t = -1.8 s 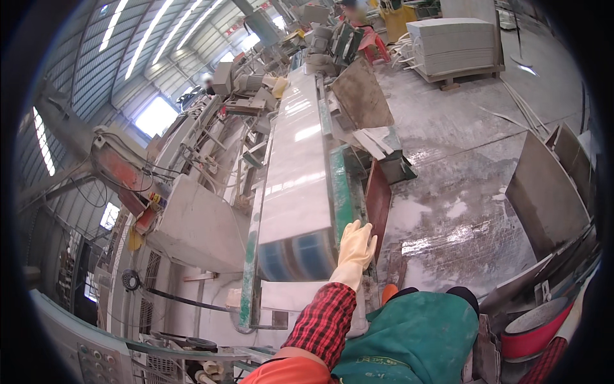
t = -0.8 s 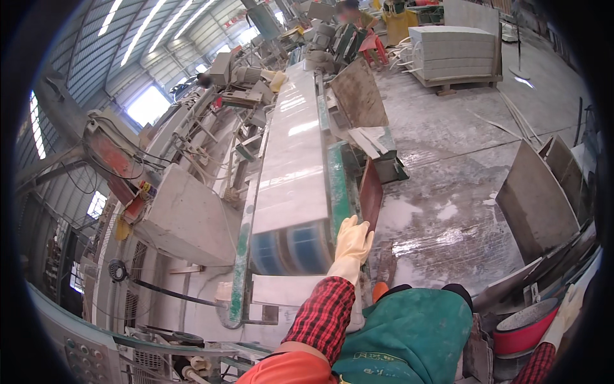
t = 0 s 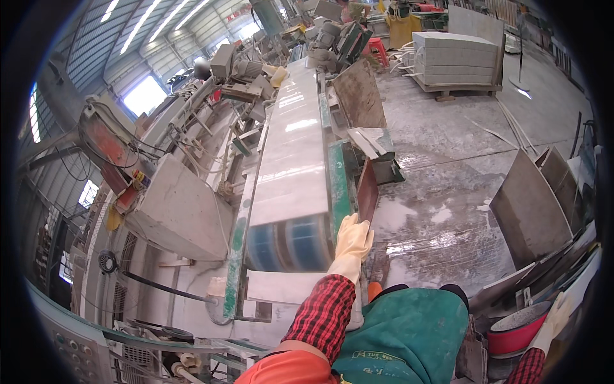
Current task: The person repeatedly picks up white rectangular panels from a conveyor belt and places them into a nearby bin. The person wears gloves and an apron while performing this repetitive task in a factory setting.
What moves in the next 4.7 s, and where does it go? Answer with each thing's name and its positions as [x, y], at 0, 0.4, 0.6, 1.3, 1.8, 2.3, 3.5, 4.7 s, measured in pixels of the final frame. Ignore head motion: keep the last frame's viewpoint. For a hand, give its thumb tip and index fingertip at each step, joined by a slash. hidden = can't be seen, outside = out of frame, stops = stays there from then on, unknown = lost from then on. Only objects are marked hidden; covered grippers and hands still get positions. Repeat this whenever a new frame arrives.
white rectangular panel: [579, 286] [579, 286] [579, 286] [579, 286] [579, 286] [579, 293] [455, 214] [287, 220]
left hand: [371, 231]/[366, 226] [372, 231]/[367, 225] [372, 231]/[367, 225] [373, 231]/[368, 227] [373, 230]/[368, 228] [374, 231]/[370, 225] [421, 217]/[428, 215] [283, 226]/[285, 222]
right hand: [561, 297]/[570, 297] [560, 299]/[569, 298] [559, 300]/[567, 299] [556, 304]/[564, 303] [553, 306]/[562, 303] [550, 309]/[559, 306] [479, 264]/[480, 222] [550, 304]/[560, 293]

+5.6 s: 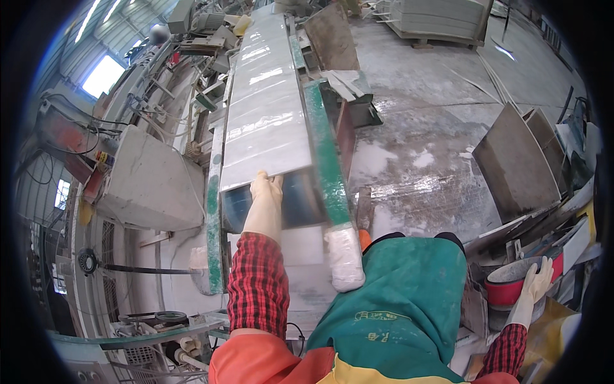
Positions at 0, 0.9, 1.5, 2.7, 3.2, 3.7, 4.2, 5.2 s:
white rectangular panel: [266, 163] [264, 167] [265, 151] stops
left hand: [260, 170]/[263, 168] [266, 172]/[267, 184] [321, 168]/[311, 153] [354, 177]/[349, 159] stops
right hand: [538, 268]/[548, 259] [539, 259]/[550, 252] [556, 248]/[566, 249] [554, 252]/[563, 253] [553, 255]/[562, 256] [551, 255]/[560, 257] [549, 257]/[558, 258] [546, 262]/[553, 260]

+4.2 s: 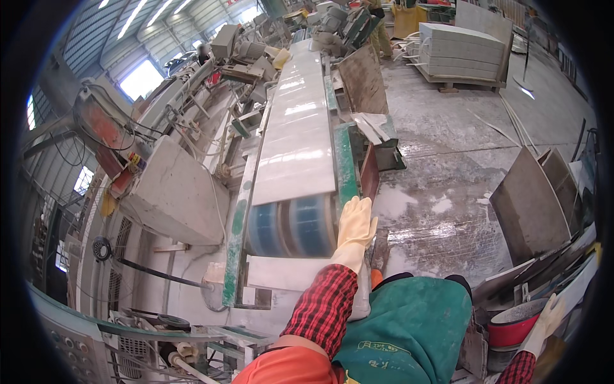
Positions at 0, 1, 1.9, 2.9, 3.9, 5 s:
white rectangular panel: [576, 285] [576, 285] [571, 298] [474, 207] [295, 199] [291, 197]
left hand: [374, 217]/[369, 200] [375, 217]/[370, 202] [376, 216]/[371, 206] [431, 210]/[436, 205] [292, 202]/[294, 198] [289, 201]/[295, 199]
right hand: [555, 297]/[564, 297] [551, 302]/[558, 300] [543, 306]/[556, 311] [493, 258]/[494, 215] [547, 304]/[559, 294] unknown

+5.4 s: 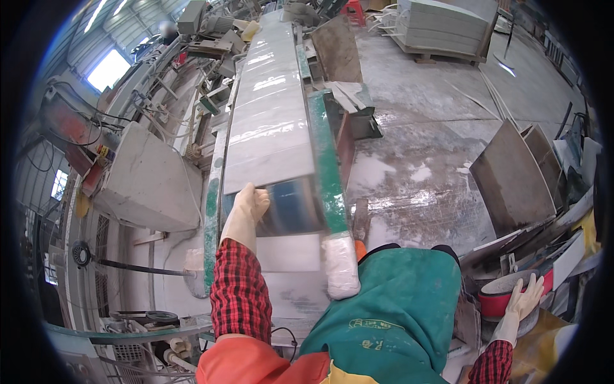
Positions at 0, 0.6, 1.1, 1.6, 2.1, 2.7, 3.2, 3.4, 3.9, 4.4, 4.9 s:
white rectangular panel: [269, 171] [267, 170] [267, 169] [268, 166] [266, 158] stops
left hand: [256, 186]/[251, 194] [254, 180]/[263, 182] [251, 175]/[258, 179] [293, 171]/[297, 181] [349, 191]/[346, 173] [348, 190]/[348, 173] [350, 190]/[348, 173] stops
right hand: [524, 282]/[536, 275] [539, 266]/[550, 261] [533, 270]/[544, 264] [544, 264]/[555, 259] [548, 261]/[555, 262] [546, 266]/[555, 266] [544, 268]/[553, 267] [543, 268]/[552, 267] [541, 269]/[549, 269] [539, 271]/[546, 270] [534, 273]/[547, 271]

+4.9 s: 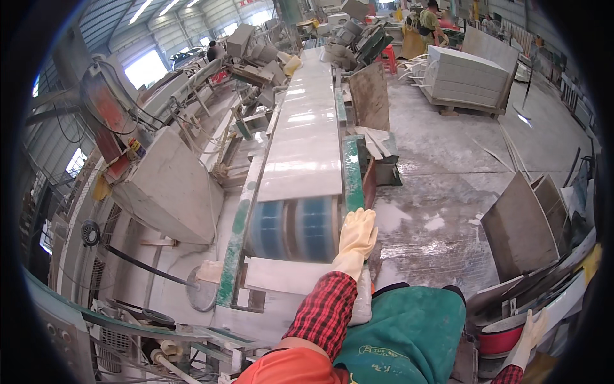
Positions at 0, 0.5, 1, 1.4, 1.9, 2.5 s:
white rectangular panel: [562, 303] [569, 294] [495, 221] [347, 209] [299, 210] [297, 208]
left hand: [375, 227]/[374, 215] [373, 227]/[371, 217] [443, 210]/[447, 211] [330, 210]/[338, 201] [288, 215]/[290, 211] [287, 208]/[290, 208]
right hand: [534, 314]/[547, 311] [561, 302]/[560, 301] [509, 242]/[504, 217] [401, 240]/[390, 217] [535, 287]/[544, 277] [529, 315]/[540, 307]

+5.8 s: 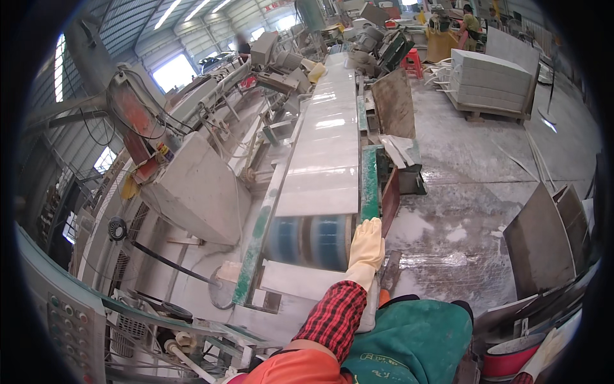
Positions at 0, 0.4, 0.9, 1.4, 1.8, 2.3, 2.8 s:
white rectangular panel: hidden [557, 339] hidden [418, 229] [316, 226] [314, 224] [313, 221]
left hand: [381, 238]/[378, 221] [382, 237]/[378, 221] [383, 232]/[378, 220] [416, 224]/[425, 219] [302, 233]/[305, 226] [304, 227]/[308, 222] [304, 224]/[305, 221]
right hand: [552, 334]/[560, 335] [540, 342]/[549, 340] [566, 324]/[569, 319] [459, 272]/[456, 235] [416, 244]/[413, 212] [553, 325]/[564, 318] [544, 337]/[556, 331]

